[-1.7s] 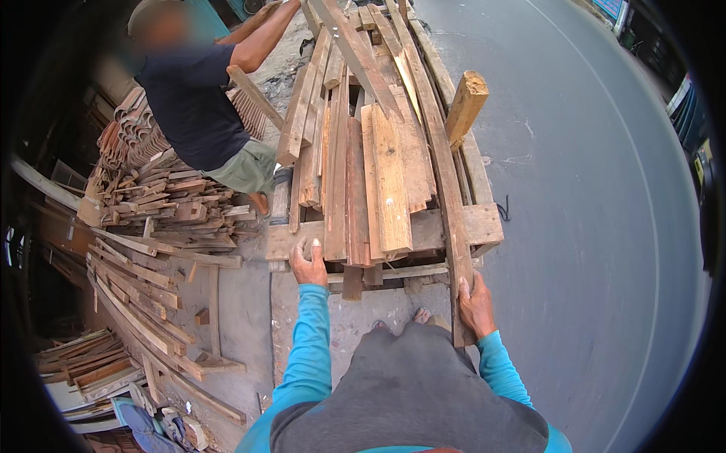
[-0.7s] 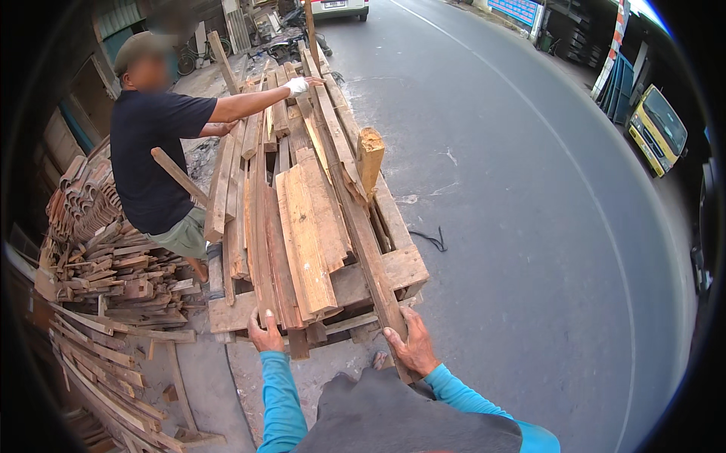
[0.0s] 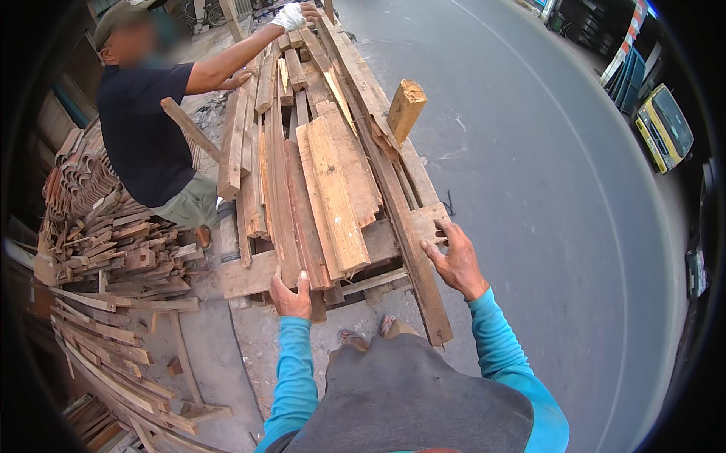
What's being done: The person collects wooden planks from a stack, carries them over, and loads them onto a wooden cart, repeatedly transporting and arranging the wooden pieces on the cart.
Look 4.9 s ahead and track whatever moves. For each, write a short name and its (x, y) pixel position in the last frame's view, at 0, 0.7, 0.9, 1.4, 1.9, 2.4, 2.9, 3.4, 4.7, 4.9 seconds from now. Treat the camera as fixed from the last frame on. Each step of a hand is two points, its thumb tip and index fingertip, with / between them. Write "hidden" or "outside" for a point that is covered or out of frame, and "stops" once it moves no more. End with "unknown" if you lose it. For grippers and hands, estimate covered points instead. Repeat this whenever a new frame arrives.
long plank with a splintered end: (354, 74) (354, 74) (354, 74) (351, 86) (362, 84) (362, 77) (346, 69) (327, 75) (161, 228) hidden
left hand: (304, 275)/(278, 268) (317, 279)/(285, 262) (311, 282)/(279, 267) (311, 285)/(279, 272) (311, 286)/(278, 274) (311, 289)/(279, 274) (315, 281)/(283, 271) (312, 334)/(293, 330) (389, 439)/(386, 437) (368, 446)/(374, 444)
right hand: (424, 245)/(438, 222) (387, 222)/(406, 201) (389, 204)/(407, 187) (394, 155)/(405, 150) (398, 159)/(405, 160) (397, 149)/(400, 150) (398, 141)/(403, 142) (398, 156)/(408, 137) outside outside

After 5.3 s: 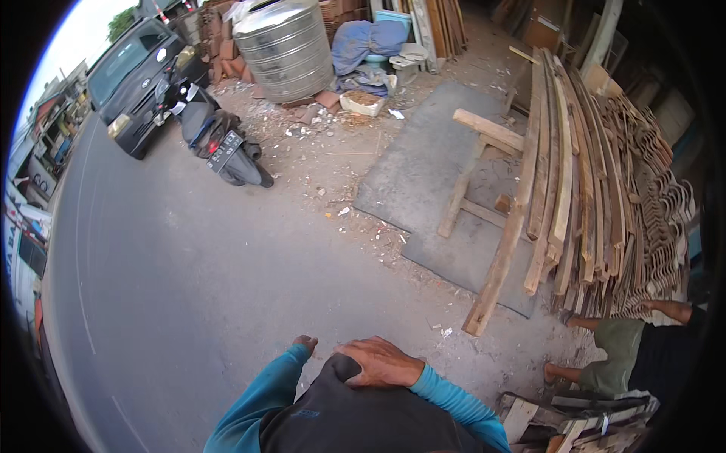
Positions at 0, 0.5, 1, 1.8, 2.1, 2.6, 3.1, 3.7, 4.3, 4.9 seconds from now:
long grey plank: hidden (618, 185) (618, 185) (618, 185) (618, 185) (618, 185) (618, 185) (618, 185) (597, 95) (597, 123)
left hand: (321, 338)/(316, 340) (334, 292)/(330, 289) (355, 226)/(352, 227) (403, 124)/(398, 125) (434, 111)/(431, 113) (431, 94)/(427, 97) (466, 82)/(463, 85) (522, 70)/(522, 71) (590, 95)/(591, 97) (597, 119)/(595, 122)
right hand: (352, 373)/(347, 334) (396, 282)/(395, 252) (440, 205)/(447, 197) (465, 136)/(485, 141) (458, 131)/(481, 148) (475, 92)/(482, 103) (511, 74)/(517, 83) (550, 75)/(555, 83) (565, 92)/(572, 97) (561, 91)/(567, 96)

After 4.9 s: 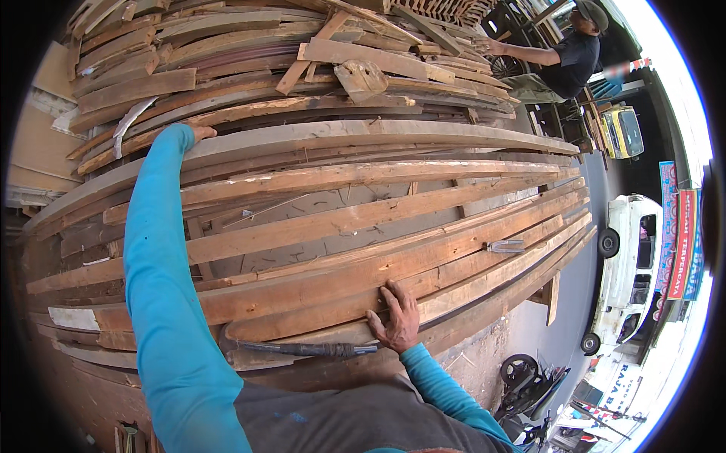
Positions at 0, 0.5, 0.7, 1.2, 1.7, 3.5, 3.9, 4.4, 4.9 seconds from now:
long grey plank: (318, 136) (344, 148) (348, 165) (326, 155) (326, 155) (258, 157) (152, 201) stops
small wedge-shaped wood block: (361, 79) (361, 79) (361, 79) (361, 79) (350, 80) (418, 226) stops
short flat thin board: (374, 59) (374, 59) (374, 59) (374, 59) (374, 59) (365, 235) (363, 227) (367, 236) (389, 276)
left hand: (214, 131)/(198, 134) (212, 155)/(189, 155) (211, 175)/(188, 175) (203, 145)/(193, 157) (263, 74)/(244, 62) (137, 200)/(137, 198) (289, 404)/(288, 382) (362, 426)/(342, 410) (275, 434)/(254, 419)
right hand: (369, 312)/(385, 287) (364, 313)/(381, 287) (365, 314)/(383, 289) (379, 261)/(397, 227) (339, 101)/(355, 58) (425, 308)/(433, 262) (422, 285)/(422, 261) (408, 279)/(418, 251) (362, 352)/(371, 329)

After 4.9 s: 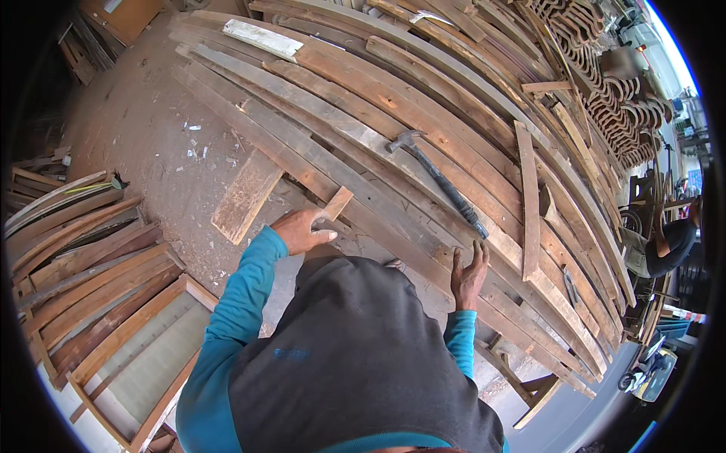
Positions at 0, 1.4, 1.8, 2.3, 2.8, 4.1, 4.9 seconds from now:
short brown plank: (428, 9) (428, 9) (438, 7) (432, 8) (415, 6) (515, 136) (520, 135)
left hand: (332, 236)/(324, 216) (319, 78)/(307, 60) (314, 77)/(302, 59) (315, 80)/(303, 61) (315, 82)/(303, 61) (318, 80)/(305, 60) (322, 81)/(306, 60)
right hand: (458, 250)/(478, 239) (458, 11)/(473, 4) (470, 20)/(483, 17) (450, 36)/(472, 31) (442, 36)/(457, 23) (491, 122)/(512, 104) (459, 8)/outside

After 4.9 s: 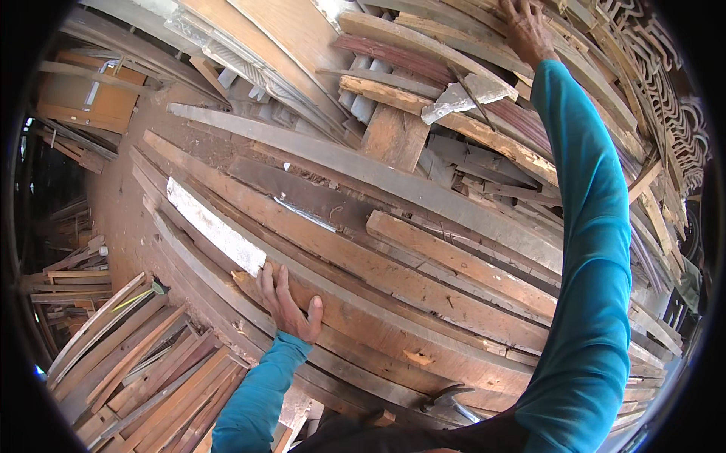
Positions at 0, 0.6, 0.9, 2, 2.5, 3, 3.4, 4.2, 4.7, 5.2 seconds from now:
pair of narrow wooden battens: (465, 28) (566, 215) (581, 371) hidden hidden (552, 367) stops
short dark wooden beam: hidden hidden hidden outside outside outside (561, 245) (596, 380) hidden hidden
left hand: (317, 300)/(282, 269) (311, 284)/(281, 258) (313, 277)/(283, 254) (316, 303)/(282, 271) (318, 302)/(280, 270) (321, 301)/(283, 271) (319, 284)/(286, 259) (312, 265)/(281, 245) (313, 288)/(280, 263) (320, 299)/(285, 267)
right hand: (505, 40)/outside (566, 293)/(560, 268) (508, 452)/(545, 439) outside outside (555, 67)/(560, 21) (589, 339)/(634, 293) outside/(567, 442) (606, 318)/(626, 285) (526, 44)/outside

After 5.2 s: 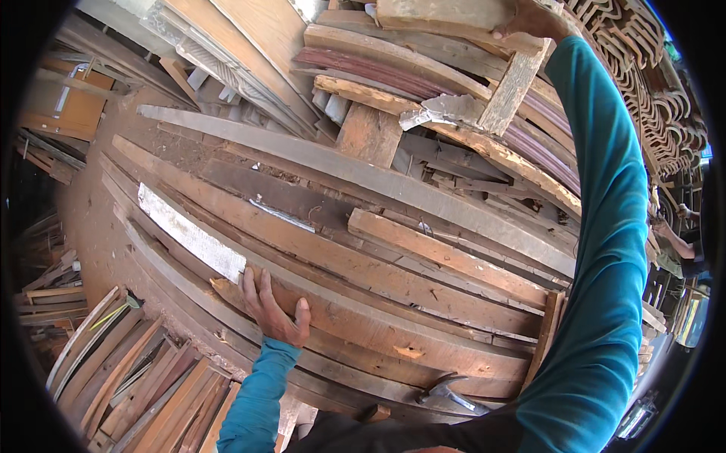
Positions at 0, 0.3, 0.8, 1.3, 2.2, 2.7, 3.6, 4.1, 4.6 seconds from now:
thick pale timber block: (448, 14) (451, 28) (618, 341) (598, 355) (598, 355) (598, 355) (598, 355) (598, 355) hidden
bunch of tan planks: hidden hidden hidden hidden (476, 33) (461, 25) (456, 25) (653, 309) (600, 377)
left hand: (302, 301)/(263, 271) (296, 299)/(258, 270) (291, 289)/(258, 264) (289, 295)/(255, 270) (296, 307)/(256, 276) (299, 304)/(259, 274) (292, 308)/(263, 284) (271, 280)/(249, 260) (271, 276)/(252, 258)
right hand: (496, 43)/outside (505, 74)/(509, 11) (600, 386)/(623, 367) (563, 180)/(570, 164) (485, 57)/(497, 14) (492, 48)/(498, 14) (506, 94)/(520, 53) (639, 344)/(670, 322) (578, 413)/(597, 400)

